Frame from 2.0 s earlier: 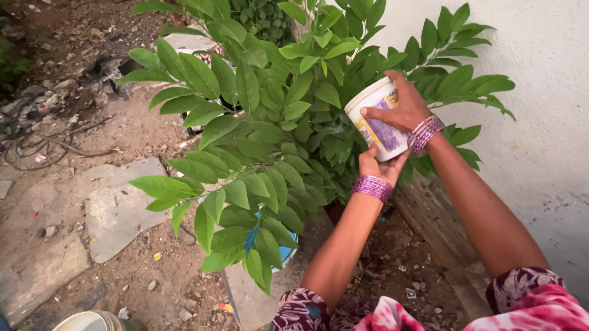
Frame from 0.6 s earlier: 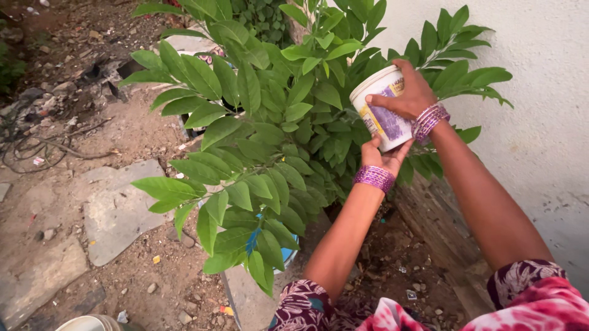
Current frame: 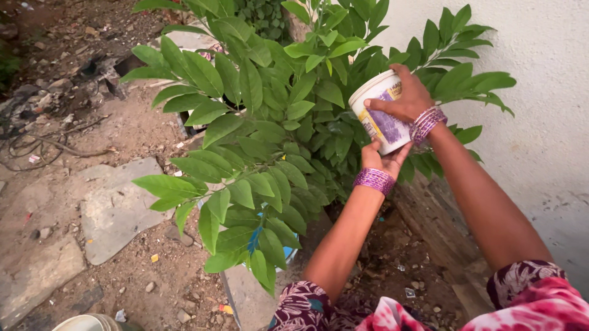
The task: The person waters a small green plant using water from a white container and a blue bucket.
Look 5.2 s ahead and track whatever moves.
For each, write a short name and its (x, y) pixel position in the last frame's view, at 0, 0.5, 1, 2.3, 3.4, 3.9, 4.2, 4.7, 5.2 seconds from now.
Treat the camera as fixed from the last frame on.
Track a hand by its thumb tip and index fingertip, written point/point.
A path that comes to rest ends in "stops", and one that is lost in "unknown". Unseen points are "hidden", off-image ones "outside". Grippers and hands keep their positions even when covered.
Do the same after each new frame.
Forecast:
small white paint tub with purple and yellow label: (384, 112) (369, 116) (369, 116) (372, 116) (371, 108) (379, 113) (374, 112) (362, 113) (374, 108)
left hand: (378, 139)/(385, 131) (365, 142)/(375, 135) (366, 142)/(374, 135) (368, 141)/(376, 135) (368, 135)/(377, 127) (375, 139)/(385, 131) (370, 139)/(377, 131) (363, 140)/(368, 131) (373, 136)/(380, 128)
right hand: (368, 107)/(395, 66) (353, 113)/(376, 71) (354, 112)/(378, 69) (356, 112)/(380, 72) (355, 104)/(377, 65) (361, 107)/(385, 70) (355, 108)/(379, 69) (343, 113)/(361, 71) (355, 107)/(378, 64)

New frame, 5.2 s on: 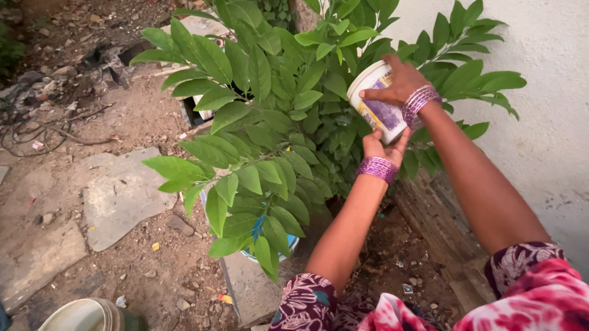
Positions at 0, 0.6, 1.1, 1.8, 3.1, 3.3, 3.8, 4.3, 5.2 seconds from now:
small white paint tub with purple and yellow label: (381, 101) (381, 102) (371, 102) (383, 103) (364, 128) (354, 143) (332, 185) (333, 218) (325, 288)
left hand: (379, 129)/(386, 122) (379, 130)/(385, 123) (371, 129)/(382, 123) (382, 131)/(396, 125) (349, 148)/(369, 146) (332, 158)/(354, 149) (310, 192)/(333, 183) (312, 215)/(332, 207) (300, 274)/(323, 265)
right hand: (363, 99)/(387, 56) (362, 99)/(386, 58) (351, 102)/(370, 57) (360, 104)/(380, 62) (345, 123)/(380, 83) (341, 138)/(380, 99) (312, 186)/(354, 156) (310, 231)/(357, 201) (303, 325)/(347, 295)

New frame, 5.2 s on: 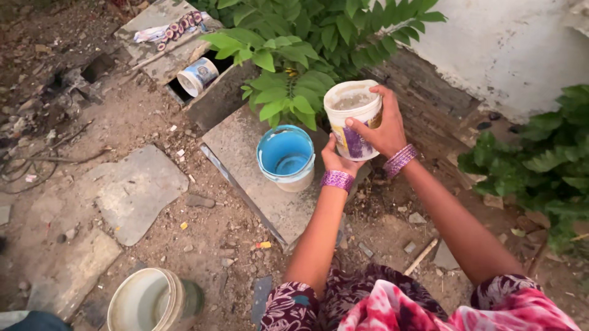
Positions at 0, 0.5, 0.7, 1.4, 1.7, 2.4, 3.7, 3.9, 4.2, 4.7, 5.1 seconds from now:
small white paint tub with purple and yellow label: (355, 120) (372, 140) (377, 144) (338, 172) (296, 186) (240, 203) (144, 265) (119, 277) (79, 299) (95, 309) (144, 303)
left hand: (331, 135)/(346, 128) (345, 151)/(359, 144) (349, 155)/(362, 148) (315, 177)/(331, 171) (279, 190)/(295, 184) (229, 210)/(248, 202) (149, 279)/(165, 261) (127, 292)/(141, 272) (92, 315)/(106, 295) (101, 327)/(108, 318) (137, 317)/(149, 314)
right hand: (350, 123)/(374, 90) (369, 145)/(393, 113) (374, 149)/(399, 119) (328, 176)/(353, 152) (280, 192)/(305, 169) (216, 217)/(235, 189) (113, 291)/(119, 253) (86, 304)/(91, 266) (45, 324)/(46, 290) (65, 328)/(75, 303) (142, 313)/(147, 297)

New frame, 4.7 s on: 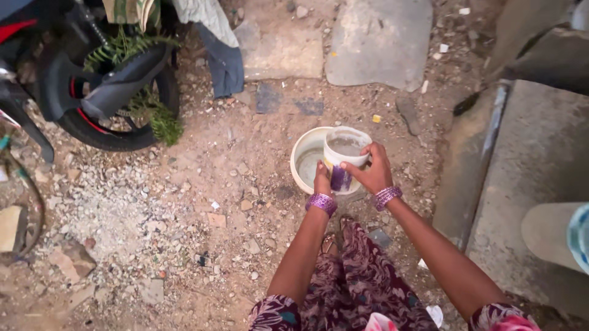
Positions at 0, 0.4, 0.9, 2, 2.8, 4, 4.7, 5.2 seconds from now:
small white paint tub with purple and yellow label: (346, 158) (334, 164) (327, 177) (331, 166) (337, 167) (473, 202) outside outside
left hand: (320, 163)/(322, 157) (319, 165)/(319, 167) (324, 168)/(314, 173) (325, 176)/(318, 165) (331, 182)/(318, 167) (448, 213)/(439, 181) outside outside
right hand: (343, 166)/(363, 154) (333, 175)/(343, 166) (328, 180)/(334, 176) (332, 179)/(336, 175) (343, 187)/(348, 181) (470, 241)/(481, 233) outside outside

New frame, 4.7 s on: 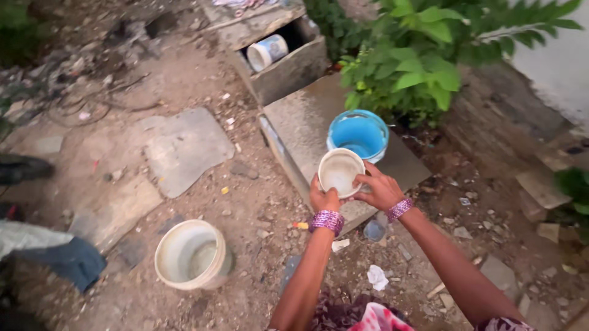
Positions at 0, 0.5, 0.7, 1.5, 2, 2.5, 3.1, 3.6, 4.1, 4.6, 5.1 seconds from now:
small white paint tub with purple and yellow label: (341, 174) (411, 161) (424, 149) (457, 126) (473, 117) (508, 88) (514, 75) (512, 63) (485, 54) (474, 43) (477, 40)
left hand: (334, 190)/(319, 170) (397, 174)/(388, 149) (410, 161)/(403, 136) (445, 134)/(438, 115) (463, 122)/(449, 108) (476, 92)/(468, 90) (476, 91)/(471, 92) (478, 79)/(484, 82) (454, 74)/(463, 78) (446, 61)/(456, 62) (449, 57)/(464, 56)
right hand: (354, 199)/(358, 186) (417, 186)/(426, 176) (429, 173)/(437, 165) (460, 148)/(470, 141) (479, 135)/(488, 129) (520, 100)/(531, 93) (532, 77)/(543, 70) (530, 63)/(542, 53) (509, 46)/(517, 34) (492, 33)/(499, 22) (492, 29)/(499, 18)

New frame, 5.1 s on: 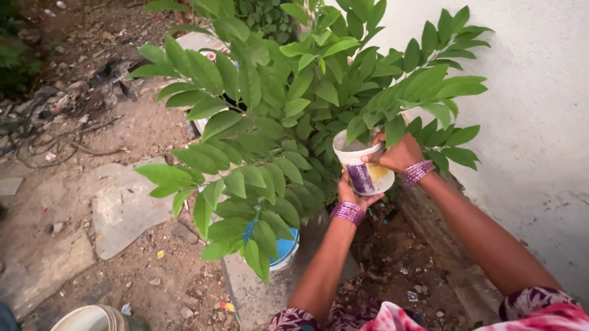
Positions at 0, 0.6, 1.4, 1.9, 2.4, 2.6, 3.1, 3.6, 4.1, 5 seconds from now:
small white paint tub with purple and yellow label: (364, 161) (377, 149) (390, 140) (401, 156) (379, 172) (358, 170) (348, 133) (392, 112) (403, 112) (399, 103)
left hand: (342, 170)/(364, 168) (356, 157)/(377, 157) (368, 149)/(390, 149) (378, 163)/(398, 162) (354, 179)/(375, 180) (334, 177)/(354, 176) (323, 147)/(343, 142) (369, 125)/(391, 121) (381, 123)/(402, 122) (381, 116)/(400, 114)
right hand: (364, 162)/(377, 147) (378, 146)/(391, 131) (395, 136)/(402, 118) (405, 155)/(418, 141) (382, 179)/(398, 165) (363, 176)/(377, 162) (351, 139)/(366, 119) (393, 110)/(409, 88) (403, 103)/(418, 84) (397, 94)/(408, 74)

